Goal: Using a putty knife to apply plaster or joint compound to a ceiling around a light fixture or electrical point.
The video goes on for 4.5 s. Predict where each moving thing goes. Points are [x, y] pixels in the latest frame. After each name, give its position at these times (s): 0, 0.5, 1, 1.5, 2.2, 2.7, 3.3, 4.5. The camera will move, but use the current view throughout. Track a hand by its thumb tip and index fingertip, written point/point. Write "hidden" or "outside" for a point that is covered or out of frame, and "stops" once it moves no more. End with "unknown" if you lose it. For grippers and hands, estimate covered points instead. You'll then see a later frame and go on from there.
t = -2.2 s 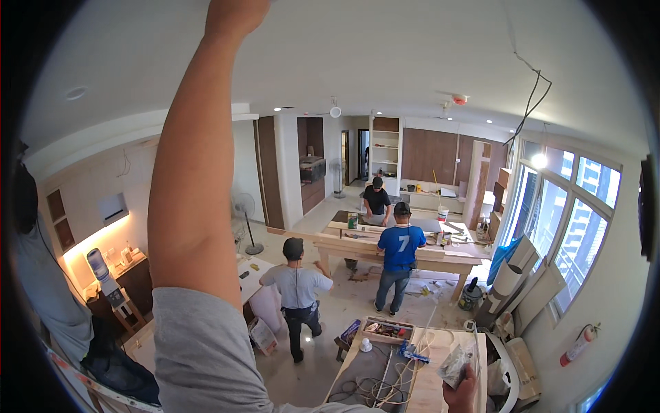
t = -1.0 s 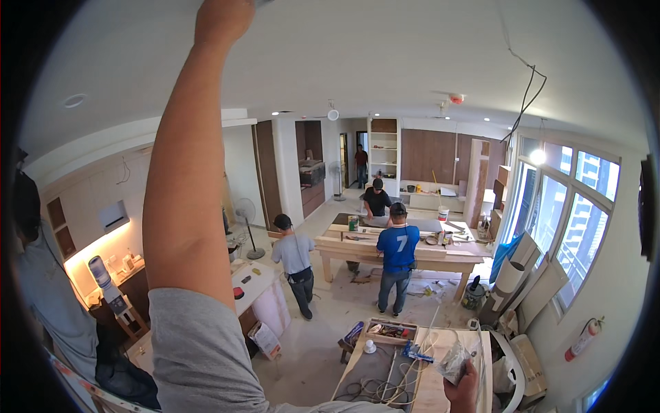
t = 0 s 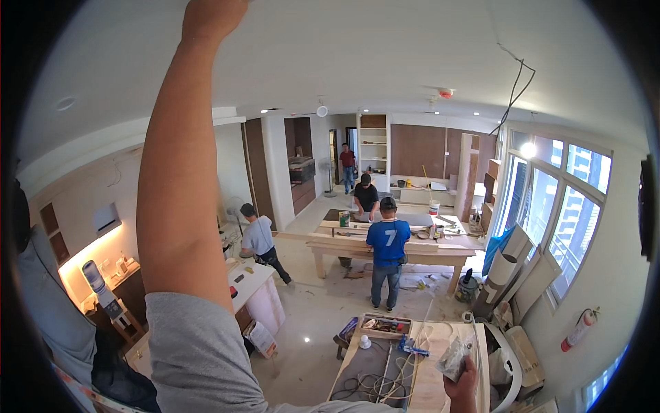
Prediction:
metal putty knife: [270, 10] [278, 16] [306, 12] [278, 12] [272, 10] [327, 81] [413, 234] hidden
wide scraper blade loaded with plaster: [454, 358] [462, 363] [474, 373] [468, 369] [468, 371] [470, 377] [473, 366] [525, 384]
left hand: outside [271, 14]/[264, 17] [288, 7]/[285, 15] [263, 4]/[249, 3] outside outside [403, 231]/[421, 226] [323, 84]/[326, 87]
right hand: [467, 358]/[460, 354] [478, 360]/[471, 355] [492, 370]/[485, 363] [484, 368]/[478, 361] [484, 369]/[477, 359] [487, 372]/[480, 365] [491, 359]/[480, 353] [533, 383]/[527, 377]

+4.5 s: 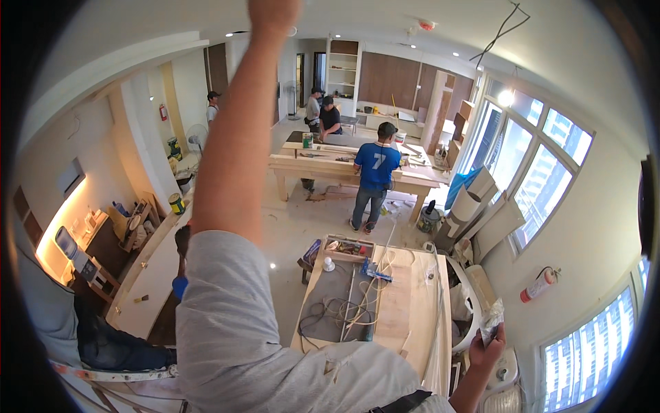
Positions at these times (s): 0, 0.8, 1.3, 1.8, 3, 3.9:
metal putty knife: hidden outside hidden hidden [392, 162] [318, 283]
wide scraper blade loaded with plaster: [492, 321] [484, 316] [491, 325] [493, 326] [460, 290] [371, 273]
left hand: outside outside outside outside [376, 177]/[375, 154] [309, 297]/[316, 279]
right hand: [500, 322]/[494, 314] [496, 315]/[490, 309] [503, 326]/[499, 316] [502, 331]/[499, 322] [471, 293]/[464, 285] [384, 260]/[372, 260]

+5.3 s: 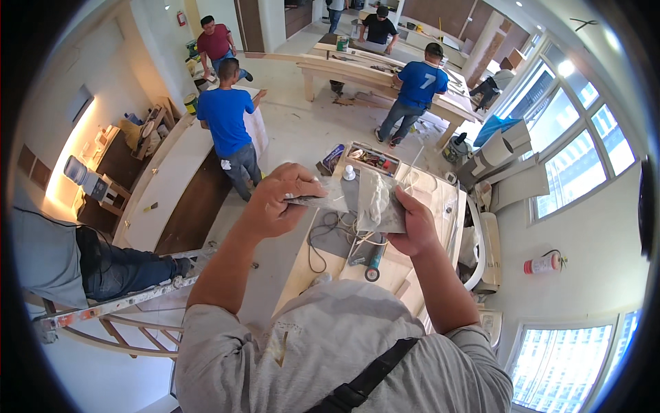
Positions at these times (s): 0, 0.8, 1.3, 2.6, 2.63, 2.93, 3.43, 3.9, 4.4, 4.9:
metal putty knife: [318, 199] [353, 138] [372, 168] [364, 204] [364, 204] [364, 205] [359, 208] [332, 109] hidden hidden
wide scraper blade loaded with plaster: [381, 203] [465, 229] [468, 251] [453, 256] [453, 256] [451, 258] [450, 260] [450, 259] [467, 265] [480, 275]
left hand: [303, 203]/[319, 188] [342, 148]/[354, 138] [361, 173]/[365, 167] [355, 209]/[359, 204] [354, 209]/[358, 203] [354, 209]/[358, 206] [351, 214]/[353, 211] [326, 127]/[326, 116] unknown
right hand: [400, 186]/[381, 183] [477, 228]/[469, 222] [480, 252]/[473, 242] [468, 254]/[459, 248] [467, 254]/[459, 248] [467, 256]/[460, 250] [465, 258]/[457, 252] [467, 255]/[458, 249] [484, 267]/[478, 257] [494, 280]/[491, 269]

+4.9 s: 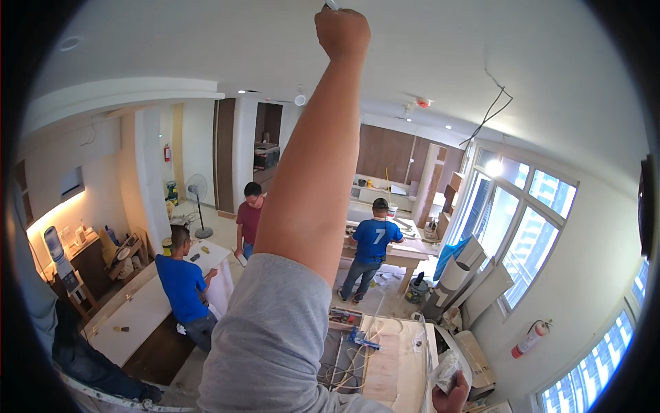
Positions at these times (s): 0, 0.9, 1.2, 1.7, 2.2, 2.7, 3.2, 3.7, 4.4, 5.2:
metal putty knife: [331, 5] hidden hidden [441, 220] [437, 326] [423, 339] [387, 378] [406, 397] outside [340, 412]
wide scraper blade loaded with plaster: [447, 372] [452, 382] [452, 382] [456, 362] [449, 336] [473, 367] outside outside hidden outside
left hand: [347, 8]/[341, 15] outside outside [427, 232]/[427, 215] [410, 344]/[438, 328] [410, 345]/[422, 336] [385, 375]/[388, 371] [402, 394]/[407, 392] [391, 412]/[392, 408] [339, 409]/[337, 409]
right hand: [461, 370]/[455, 363] [467, 383]/[463, 375] [461, 386]/[460, 381] [473, 360]/[466, 353] [455, 339]/[454, 330] [489, 369]/[484, 360] outside unknown

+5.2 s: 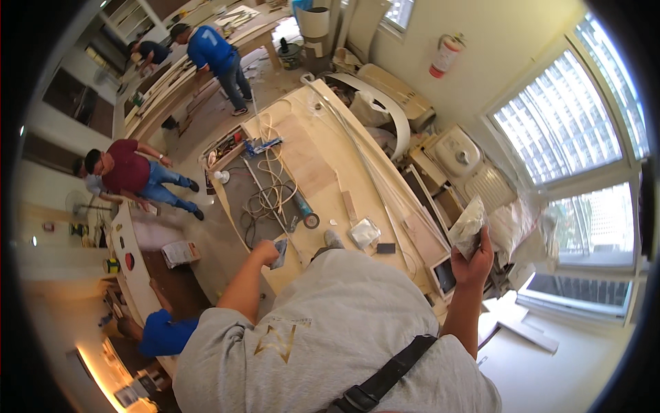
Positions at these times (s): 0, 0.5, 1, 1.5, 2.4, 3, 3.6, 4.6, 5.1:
metal putty knife: [278, 253] [273, 226] [263, 240] [303, 266] [260, 213] hidden hidden hidden hidden
wide scraper blade loaded with plaster: [468, 227] [405, 146] [335, 109] [312, 108] [322, 91] [333, 75] [349, 69] [355, 66] [358, 65]
left hand: [273, 253]/[274, 252] [262, 230]/[261, 229] [259, 247]/[255, 247] [299, 273]/[298, 274] [258, 223]/[252, 226] unknown
right hand: [485, 225]/[477, 218] [422, 135]/[408, 131] [345, 95]/[331, 98] [314, 90]/[305, 96] [325, 75]/[314, 82] [337, 60]/[328, 64] [354, 55]/[344, 56] unknown

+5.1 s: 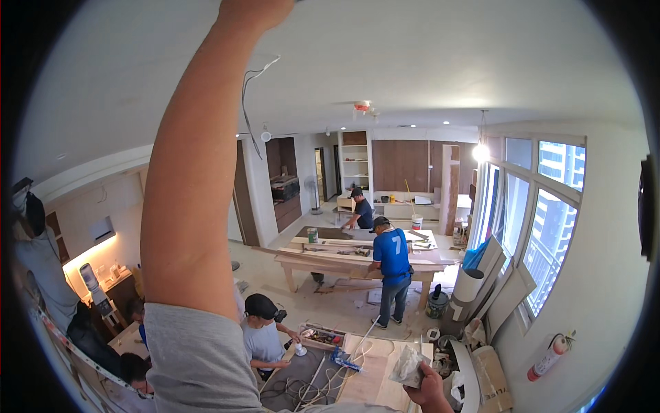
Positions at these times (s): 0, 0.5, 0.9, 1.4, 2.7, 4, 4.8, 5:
metal putty knife: outside [308, 0] [281, 6] hidden [287, 358] [346, 11] hidden hidden
wide scraper blade loaded with plaster: [409, 368] [408, 369] [410, 370] [405, 370] [346, 350] [463, 355] [450, 348] [420, 337]
left hand: outside outside outside outside [283, 364]/[288, 353] [361, 12]/[357, 14] unknown
right hand: [423, 360]/[414, 357] [422, 362]/[412, 359] [423, 364]/[414, 360] [420, 363]/[410, 360] [356, 343]/[346, 343] [476, 350]/[468, 345] [462, 343]/[450, 338] [426, 330]/[415, 331]

